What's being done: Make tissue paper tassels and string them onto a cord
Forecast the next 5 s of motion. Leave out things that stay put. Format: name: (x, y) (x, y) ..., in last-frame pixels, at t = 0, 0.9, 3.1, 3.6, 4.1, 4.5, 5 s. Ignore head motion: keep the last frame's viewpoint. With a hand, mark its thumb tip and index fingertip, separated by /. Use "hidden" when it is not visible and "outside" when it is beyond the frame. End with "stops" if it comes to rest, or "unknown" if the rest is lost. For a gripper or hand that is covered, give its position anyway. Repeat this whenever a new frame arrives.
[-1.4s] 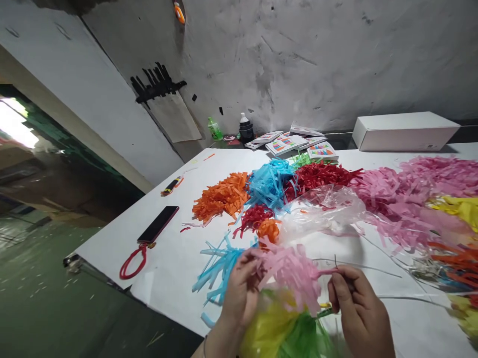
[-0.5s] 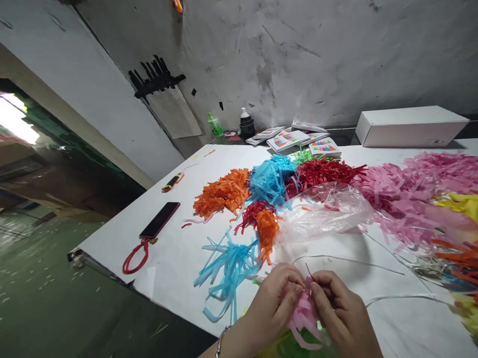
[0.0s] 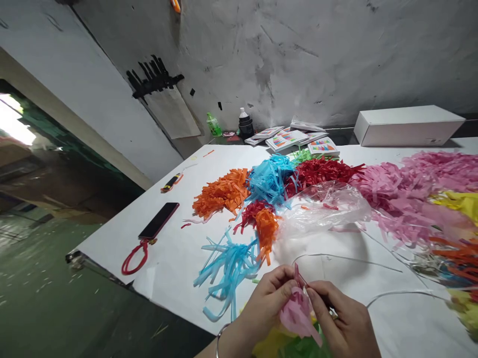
pink tissue tassel: (299, 312) (298, 305) (291, 333) stops
red tissue tassel: (254, 214) (254, 214) (256, 213) (257, 230) (289, 284) (301, 303) (301, 304)
thin metal needle: (304, 280) (305, 282) hidden hidden (315, 282) (316, 280) (310, 281)
white ribbon cord: (400, 292) (399, 298) hidden hidden (403, 302) (406, 295) (407, 295)
left hand: (299, 283)/(299, 285) (292, 282)/(290, 289) (252, 212)/(252, 208) (251, 235)/(251, 235) (282, 275)/(277, 251) (300, 283)/(304, 291) (300, 274)/(303, 290)

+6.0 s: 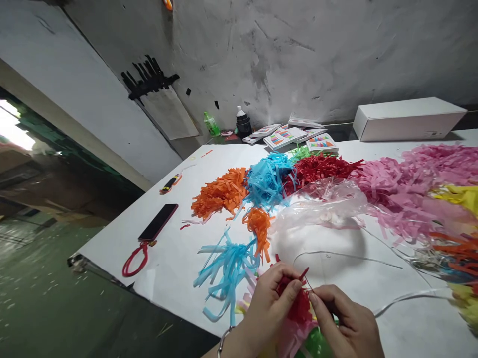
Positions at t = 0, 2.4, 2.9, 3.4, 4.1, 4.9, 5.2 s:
red tissue tassel: (297, 301) (410, 256) stops
blue tissue tassel: (228, 266) (228, 266) (232, 262) (274, 297) (277, 314) (279, 316) (277, 318)
thin metal needle: (308, 284) hidden hidden hidden (296, 280) (293, 277) (292, 276)
white ribbon cord: (407, 295) (369, 280) hidden hidden (376, 282) stops
left hand: (302, 280)/(303, 287) (283, 277)/(288, 286) (242, 244)/(245, 245) (280, 278)/(284, 284) (287, 278)/(289, 286) (295, 289)/(295, 296) (294, 286)/(294, 294)
right hand: (311, 300)/(309, 312) (291, 294)/(287, 294) unknown

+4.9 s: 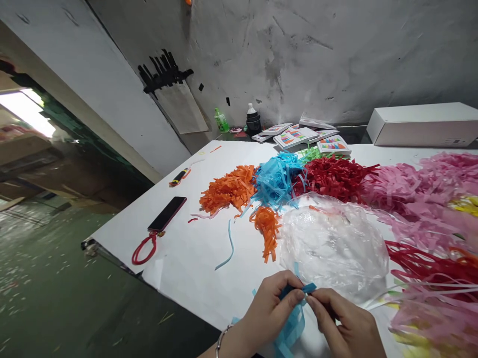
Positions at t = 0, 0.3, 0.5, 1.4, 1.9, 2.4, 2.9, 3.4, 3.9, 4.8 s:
blue tissue tassel: (291, 318) (289, 320) (288, 320) (274, 306) (300, 339) stops
orange tissue tassel: (267, 228) (267, 228) (267, 228) (267, 228) (263, 226) (294, 290) (291, 303) (293, 304) (291, 305) (282, 290)
thin metal needle: (304, 280) (302, 278) (301, 277) (346, 255) (336, 260) (325, 265) (314, 270) (322, 281) (315, 286) (307, 277)
white ribbon cord: (392, 292) (391, 292) (391, 291) (396, 299) (402, 298) (410, 298) (418, 298) (411, 298) (406, 301) (407, 301)
left hand: (306, 292)/(304, 298) (305, 289)/(303, 296) (305, 290)/(304, 298) (309, 307)/(318, 306) (262, 225)/(263, 231) (299, 289)/(297, 257) (306, 295)/(302, 257) (318, 305)/(319, 293) (304, 282)/(301, 286) (309, 295)/(306, 299)
right hand: (312, 300)/(308, 305) (313, 298)/(309, 287) (314, 296)/(312, 283) (337, 269)/(334, 270) unknown

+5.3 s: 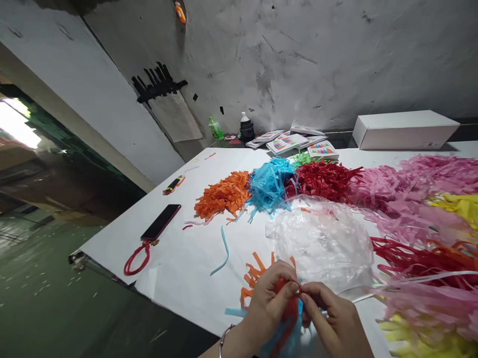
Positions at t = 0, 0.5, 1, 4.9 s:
pink tissue tassel: (433, 301) hidden hidden (268, 296)
red tissue tassel: (420, 261) (420, 261) (420, 261) (269, 253)
blue tissue tassel: (288, 333) (370, 324) (390, 318) (299, 294)
orange tissue tassel: (273, 293) (352, 293) (384, 275) (253, 278)
yellow tissue tassel: (422, 338) hidden hidden (335, 299)
thin metal needle: (252, 248) (215, 227) (220, 230) (209, 236)
white ribbon cord: (385, 288) (304, 254) (297, 257) (437, 318)
left hand: (299, 282)/(299, 292) (221, 225)/(218, 235) (223, 230)/(221, 240) (244, 285)/(244, 285)
right hand: (302, 297)/(296, 301) (394, 277)/(386, 269) (411, 274)/(396, 259) outside

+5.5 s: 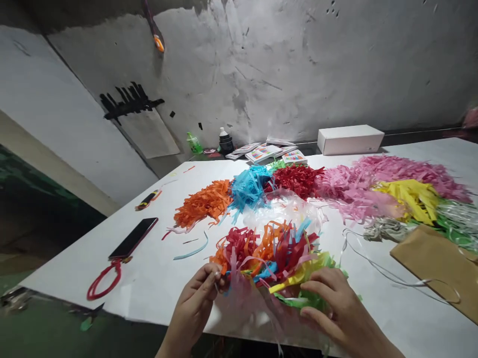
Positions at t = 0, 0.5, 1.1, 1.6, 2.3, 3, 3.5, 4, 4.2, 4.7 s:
pink tissue tassel: (238, 283) (245, 309) hidden hidden hidden hidden hidden hidden hidden hidden
red tissue tassel: (239, 246) (241, 265) (257, 252) (247, 303) (242, 322) (270, 243) (258, 323) (271, 344) (279, 346) (294, 328)
blue tissue tassel: (265, 271) (230, 317) (287, 315) hidden hidden hidden hidden hidden hidden hidden
orange tissue tassel: (222, 261) (220, 290) (235, 293) hidden hidden (291, 353) (292, 297) (303, 328) (306, 339) hidden
green tissue tassel: (317, 283) (332, 335) (309, 341) (320, 333) (331, 326) hidden hidden hidden hidden hidden
yellow tissue tassel: (302, 273) (311, 274) (327, 283) (330, 300) (326, 294) hidden hidden hidden hidden hidden
white ribbon cord: (381, 271) (369, 262) (376, 268) (377, 267) (377, 271) (352, 326) (383, 283) (393, 283) (392, 277) (392, 277)
left hand: (219, 274)/(219, 277) (222, 296)/(227, 301) (287, 285)/(289, 286) (301, 340)/(307, 346) outside/(349, 351) (291, 294)/(298, 297) (278, 265)/(284, 267) (294, 286)/(301, 293) (309, 303)/(318, 304) (295, 305)/(298, 254)
right hand: (305, 307)/(301, 291) (323, 293)/(324, 313) (309, 312)/(305, 319) (292, 325)/(285, 324) (306, 357)/(291, 341) outside (447, 295)/(471, 271) (318, 292)/(321, 315) (303, 310)/(299, 281) (308, 320)/(302, 276)

